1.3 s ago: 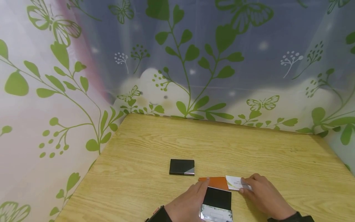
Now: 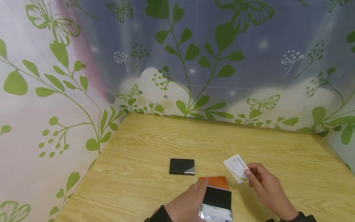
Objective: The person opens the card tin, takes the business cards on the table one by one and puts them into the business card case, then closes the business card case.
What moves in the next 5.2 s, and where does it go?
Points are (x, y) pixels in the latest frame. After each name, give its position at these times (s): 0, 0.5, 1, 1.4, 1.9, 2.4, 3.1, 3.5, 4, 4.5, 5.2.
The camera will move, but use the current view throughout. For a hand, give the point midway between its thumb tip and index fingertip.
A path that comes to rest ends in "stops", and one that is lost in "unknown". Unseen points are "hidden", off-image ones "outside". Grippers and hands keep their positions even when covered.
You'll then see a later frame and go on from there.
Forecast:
white business card: (237, 168) (220, 196) (218, 202) (218, 205) (217, 210) (215, 214) (216, 213) (216, 212) hidden hidden hidden
silver card case with black-lined lid: (216, 205) (216, 209) (216, 208) (216, 205) (216, 204) (215, 204) (216, 205) (217, 208) (216, 214) (216, 213) (246, 191)
left hand: (211, 195) (211, 194) (211, 195) (211, 195) (211, 195) (210, 195) (211, 197) (215, 201) (208, 212) (207, 213) (209, 205)
right hand: (243, 166) (224, 187) (219, 194) (218, 194) (218, 202) (219, 207) (221, 182) (219, 190) (221, 212) (215, 216) (242, 189)

